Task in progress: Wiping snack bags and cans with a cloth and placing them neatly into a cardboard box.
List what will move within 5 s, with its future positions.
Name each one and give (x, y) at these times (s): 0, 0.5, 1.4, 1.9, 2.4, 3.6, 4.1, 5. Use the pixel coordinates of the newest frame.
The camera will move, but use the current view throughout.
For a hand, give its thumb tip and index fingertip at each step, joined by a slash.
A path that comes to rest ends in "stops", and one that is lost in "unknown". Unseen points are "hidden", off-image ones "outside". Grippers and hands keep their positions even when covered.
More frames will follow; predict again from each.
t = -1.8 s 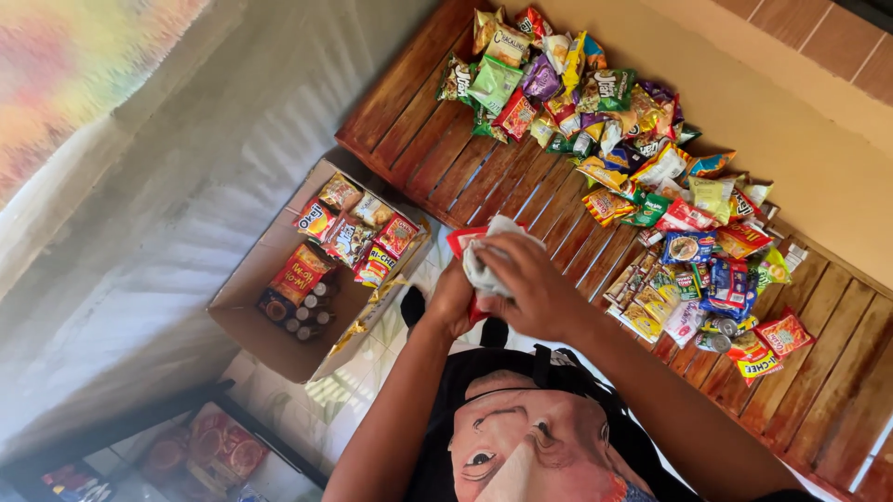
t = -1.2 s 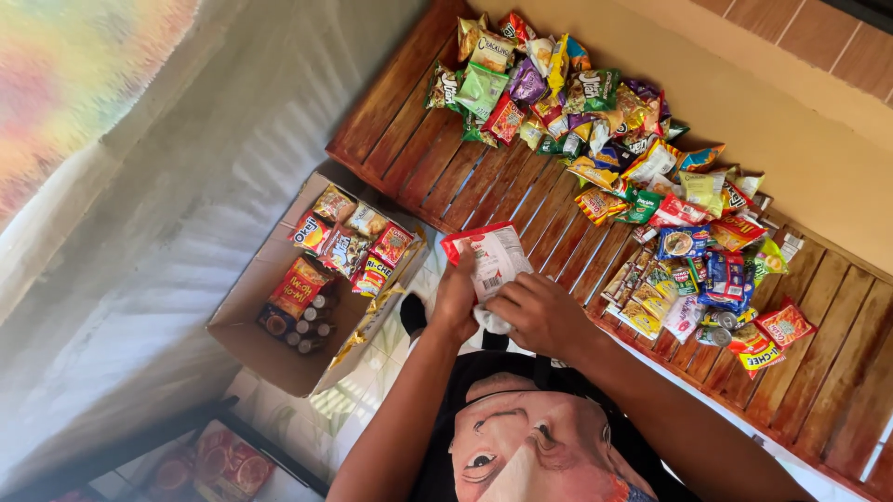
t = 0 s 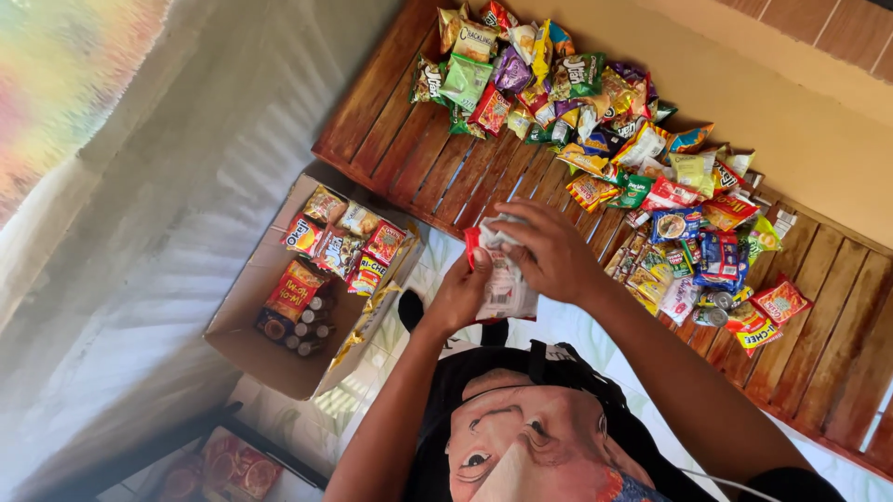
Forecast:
red Oishi snack bag: (502, 279) (473, 249) (498, 288) (510, 299) (489, 263) (483, 263) (482, 259) (506, 282)
white cloth: (502, 240) (502, 275) (497, 249) (530, 227) (504, 277) (541, 298) (491, 273) (524, 225)
left hand: (481, 254)/(499, 257) (440, 236)/(483, 234) (486, 267)/(488, 243) (511, 300)/(508, 272) (471, 244)/(508, 249) (457, 253)/(485, 246) (457, 251)/(481, 243) (477, 265)/(503, 262)
right hand: (505, 249)/(492, 223) (490, 309)/(482, 275) (502, 278)/(497, 236) (529, 222)/(526, 222) (509, 304)/(497, 285) (516, 273)/(518, 274) (496, 289)/(492, 261) (518, 221)/(523, 214)

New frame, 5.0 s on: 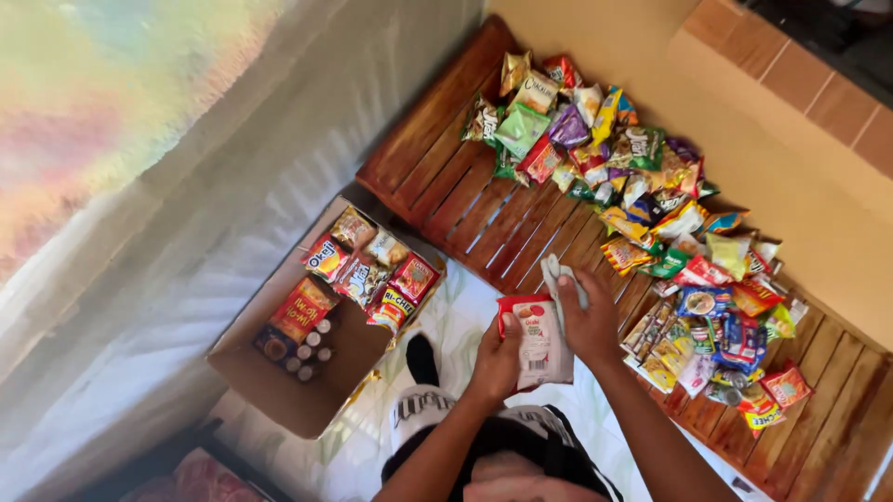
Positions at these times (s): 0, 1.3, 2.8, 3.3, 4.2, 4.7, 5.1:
red Oishi snack bag: (536, 340) (465, 269) (406, 298) (409, 304) (403, 295) (411, 298) (404, 293)
white cloth: (561, 282) (540, 238) stops
left hand: (510, 317)/(533, 316) (454, 266)/(437, 260) (407, 312)/(405, 310) (412, 309)/(394, 313) (392, 310)/(392, 316) (413, 319)/(407, 319) (405, 325)/(402, 322)
right hand: (563, 280)/(565, 272) (481, 260)/(475, 259) (409, 288)/(405, 277) (418, 274)/(423, 254) (413, 286)/(411, 275) (422, 290)/(421, 283) (420, 289)/(420, 283)

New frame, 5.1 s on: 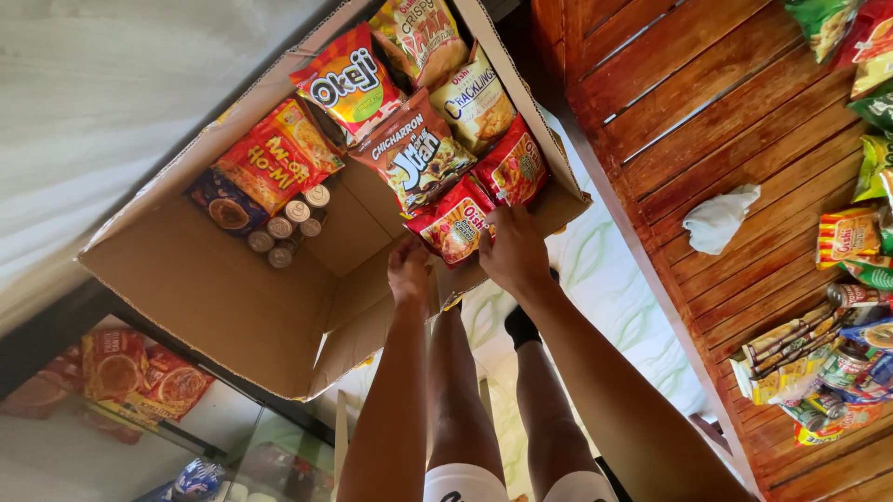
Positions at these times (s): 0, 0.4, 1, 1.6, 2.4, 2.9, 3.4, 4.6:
red Oishi snack bag: (455, 223) (447, 145) stops
white cloth: (720, 219) (720, 219) (720, 219) (720, 219) (720, 219) (720, 219) (696, 198) outside
small red and green can: (854, 296) (854, 296) (854, 296) (854, 296) (790, 262) (689, 213) (679, 215) outside
left hand: (421, 248)/(415, 236) (390, 250)/(389, 241) (535, 251)/(541, 235) (792, 263)/(781, 265) (758, 271)/(747, 254) (645, 206)/(638, 198) (636, 169)/(635, 183) outside
right hand: (486, 231)/(492, 220) (506, 236)/(511, 224) (617, 301)/(611, 297) (798, 280)/(797, 293) (730, 267)/(750, 271) (664, 234)/(665, 209) (657, 209)/(677, 195) outside

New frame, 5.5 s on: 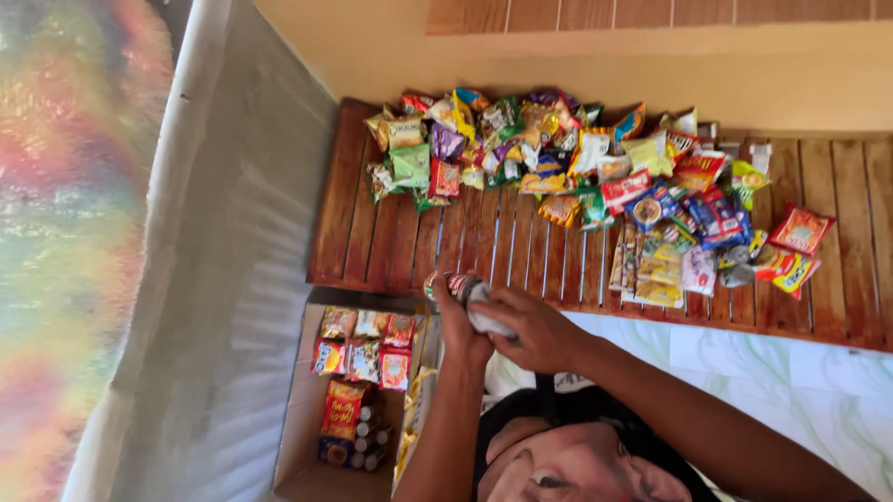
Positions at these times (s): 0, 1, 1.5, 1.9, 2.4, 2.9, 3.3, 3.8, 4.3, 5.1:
white cloth: (487, 312) (488, 301) (504, 294) (494, 302) (487, 300) (492, 288) (490, 288) (498, 300) (519, 276) (518, 269)
small red and green can: (452, 287) (469, 289) (475, 292) (477, 293) (478, 294) (480, 296) (479, 294) (451, 288) (472, 285) (472, 312)
left hand: (436, 272)/(473, 271) (489, 300)/(468, 275) (499, 296)/(474, 278) (498, 298)/(475, 283) (485, 292)/(474, 278) (496, 309)/(477, 279) (503, 302)/(479, 279) (467, 280)/(442, 264) (493, 289)/(464, 263) (449, 293)/(481, 321)
right hand: (496, 340)/(477, 301) (497, 328)/(474, 294) (522, 315)/(490, 290) (529, 320)/(480, 294) (517, 321)/(474, 290) (515, 307)/(481, 288) (513, 311)/(480, 283) (509, 273)/(481, 272) (502, 294)/(505, 282) (511, 282)/(508, 249)

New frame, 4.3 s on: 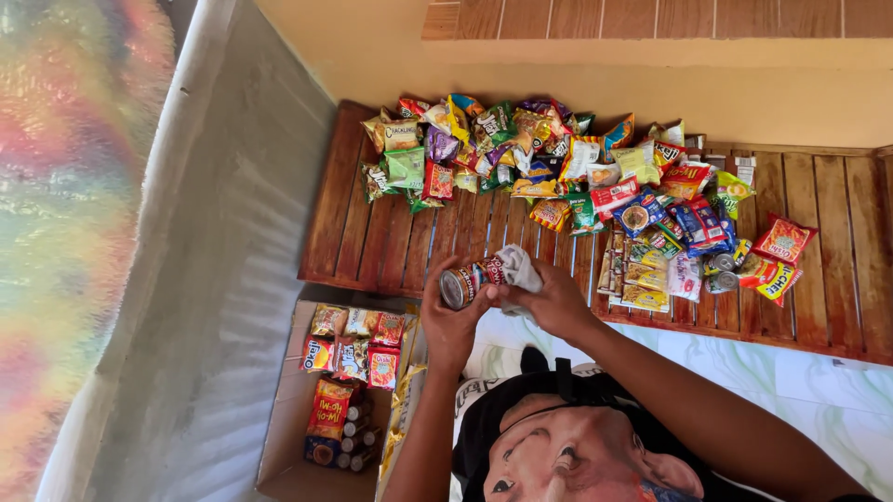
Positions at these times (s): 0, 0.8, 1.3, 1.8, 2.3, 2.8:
white cloth: (516, 272) (514, 263) (503, 300) (490, 299) (492, 313) (508, 312)
small red and green can: (470, 282) (469, 308) (477, 332) (471, 314) (458, 308) (471, 311)
left hand: (490, 286)/(462, 261) (447, 290)/(478, 317) (499, 352)/(510, 316) (511, 326)/(491, 298) (484, 305)/(466, 288) (492, 310)/(472, 291)
right hand: (499, 292)/(502, 281) (508, 278)/(505, 248) (493, 317)/(488, 287) (493, 328)/(479, 300) (496, 333)/(483, 312) (523, 328)/(491, 309)

